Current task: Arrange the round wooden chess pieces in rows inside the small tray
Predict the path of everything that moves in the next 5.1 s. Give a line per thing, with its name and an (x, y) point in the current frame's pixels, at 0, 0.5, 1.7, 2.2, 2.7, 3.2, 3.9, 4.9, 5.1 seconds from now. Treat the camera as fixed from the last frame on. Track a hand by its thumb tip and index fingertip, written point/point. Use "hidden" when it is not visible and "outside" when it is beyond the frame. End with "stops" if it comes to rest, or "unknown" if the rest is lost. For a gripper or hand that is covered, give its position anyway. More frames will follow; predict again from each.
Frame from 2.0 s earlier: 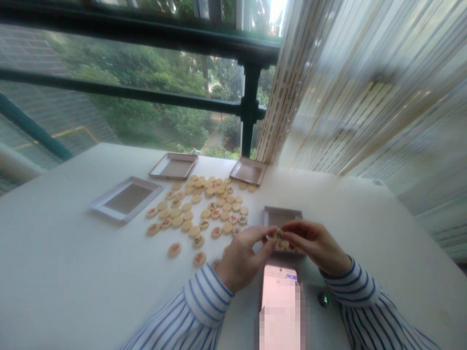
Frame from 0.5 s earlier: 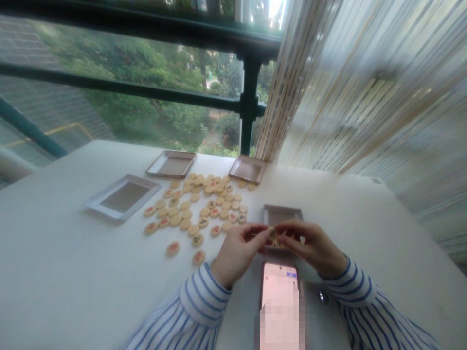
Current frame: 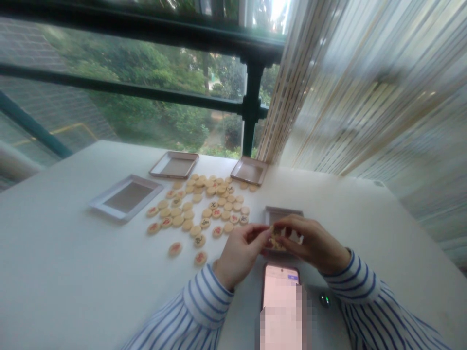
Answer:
round wooden chess piece with black character: (273, 230) (276, 218) (271, 231) stops
left hand: (272, 232)/(273, 230) (263, 236)/(263, 223) (265, 250)/(273, 230) (267, 250)/(273, 230) (267, 249)/(272, 230) (266, 250)/(272, 230) (268, 251)/(273, 230) (255, 228)/(256, 222) (252, 231)/(253, 231)
right hand: (280, 241)/(273, 230) (281, 227)/(276, 219) (273, 234)/(272, 231) (273, 234)/(270, 234) (274, 235)/(270, 235) (274, 236)/(271, 236) (275, 236)/(271, 235) (284, 224)/(275, 216) (281, 228)/(272, 222)

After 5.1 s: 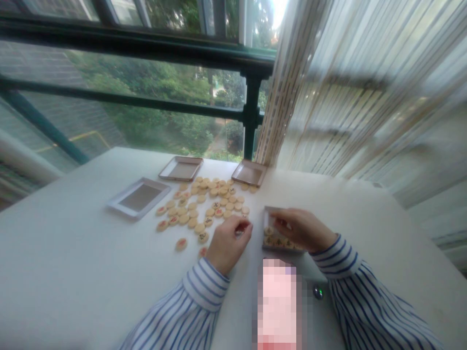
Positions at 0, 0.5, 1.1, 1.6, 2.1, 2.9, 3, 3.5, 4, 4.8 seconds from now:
round wooden chess piece with black character: (208, 222) hidden hidden hidden hidden (207, 214) (209, 213) (212, 214) (224, 221) (260, 223)
left hand: (250, 227)/(252, 228) (216, 209)/(215, 207) (208, 221)/(206, 213) (208, 223)/(207, 215) (209, 224)/(208, 216) (209, 220)/(211, 212) (209, 219)/(211, 210) (214, 221)/(213, 211) (225, 229)/(225, 216) (260, 228)/(262, 214)
right hand: (277, 225)/(270, 220) (271, 228)/(263, 222) (240, 219)/(238, 216) (233, 220)/(230, 217) (233, 222)/(227, 219) (235, 224)/(230, 220) (236, 224)/(231, 221) (241, 224)/(237, 222) (256, 228)/(251, 224) (276, 230)/(269, 224)

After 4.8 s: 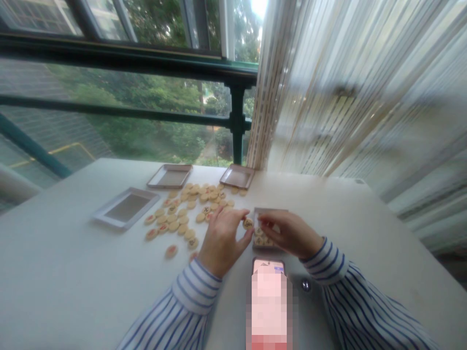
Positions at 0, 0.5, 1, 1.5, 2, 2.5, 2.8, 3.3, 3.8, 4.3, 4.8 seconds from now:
round wooden chess piece with black character: (248, 224) (257, 217) (256, 223) (257, 225) (258, 227) (259, 226) (260, 226) (257, 223) (260, 224) (262, 225) (266, 229)
left hand: (249, 229)/(250, 215) (259, 224)/(258, 210) (256, 231)/(257, 217) (259, 232)/(260, 218) (259, 234)/(259, 220) (255, 228)/(257, 225) (257, 229)/(258, 225) (254, 225)/(254, 221) (256, 226)/(257, 223) (256, 228)/(257, 224) (254, 231)/(254, 223)
right hand: (264, 230)/(258, 225) (269, 221)/(264, 218) (265, 223)/(260, 222) (262, 226)/(258, 226) (264, 226)/(259, 225) (264, 226)/(260, 225) (264, 225)/(259, 224) (261, 232)/(257, 222) (264, 230)/(258, 223) (265, 231)/(260, 225) (268, 234)/(266, 230)

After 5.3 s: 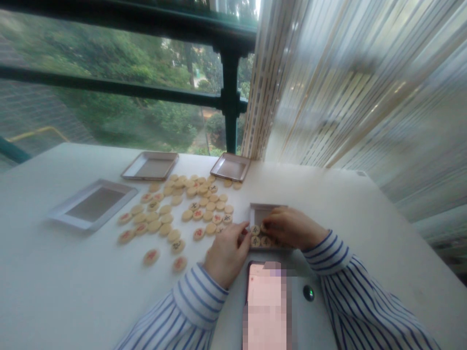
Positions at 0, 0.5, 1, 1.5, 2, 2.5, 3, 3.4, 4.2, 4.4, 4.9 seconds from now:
left hand: (250, 234)/(251, 225) (250, 235)/(252, 225) (250, 235)/(252, 225) (250, 235)/(252, 225) (250, 235)/(252, 225) (251, 235)/(252, 225) (251, 235)/(252, 226) (250, 235)/(252, 225) (252, 235)/(252, 225) (249, 232)/(248, 220) (205, 249)/(202, 222)
right hand: (267, 232)/(267, 232) (267, 232)/(267, 232) (267, 233)/(266, 234) (268, 234)/(267, 235) (268, 234)/(268, 235) (269, 234)/(267, 235) (270, 234)/(268, 233) (283, 214)/(278, 210) (288, 209)/(286, 206) (283, 210)/(279, 204) (259, 232)/(255, 224)

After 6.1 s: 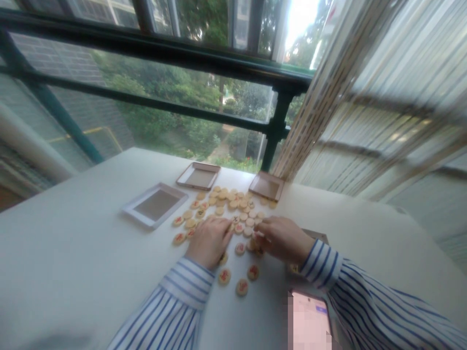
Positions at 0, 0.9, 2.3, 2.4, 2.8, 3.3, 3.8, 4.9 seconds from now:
round wooden chess piece with dark character: hidden (226, 212) (218, 212) (218, 212) (225, 216) (231, 220) stops
left hand: (231, 231)/(233, 229) (224, 215)/(225, 210) (217, 216)/(220, 216) (218, 217)/(220, 216) (226, 223)/(228, 220) (230, 227)/(233, 222) (234, 228)/(235, 221) (234, 231)/(235, 220)
right hand: (260, 239)/(259, 238) (251, 234)/(248, 231) (230, 238)/(234, 235) (230, 239)/(234, 236) (247, 242)/(244, 237) (250, 250)/(252, 245) (251, 239)/(246, 234) (246, 229)/(244, 227)

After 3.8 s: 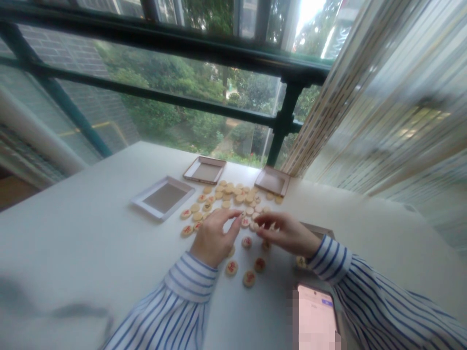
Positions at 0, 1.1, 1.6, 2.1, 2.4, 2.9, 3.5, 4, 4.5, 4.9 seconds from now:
round wooden chess piece with dark character: (242, 215) (239, 216) (231, 213) (232, 215) hidden hidden hidden hidden hidden hidden
round wooden chess piece with dark character: hidden hidden hidden hidden hidden hidden (254, 218) (252, 221) (251, 224) (251, 227)
left hand: (240, 221)/(241, 215) (240, 224)/(241, 213) (233, 219)/(234, 213) (232, 220)/(234, 217) (232, 219)/(234, 214) (236, 218)/(239, 213) (248, 227)/(250, 213) (251, 229)/(252, 217) (251, 231)/(253, 221) (253, 232)/(255, 224)
right hand: (258, 233)/(253, 227) (253, 222)/(251, 220) (263, 225)/(260, 223) (258, 228)/(258, 227) (255, 228)/(258, 229) (254, 227)/(256, 229) (256, 215)/(253, 221) (254, 217)/(252, 223) (271, 214)/(267, 215) (279, 217)/(275, 217)

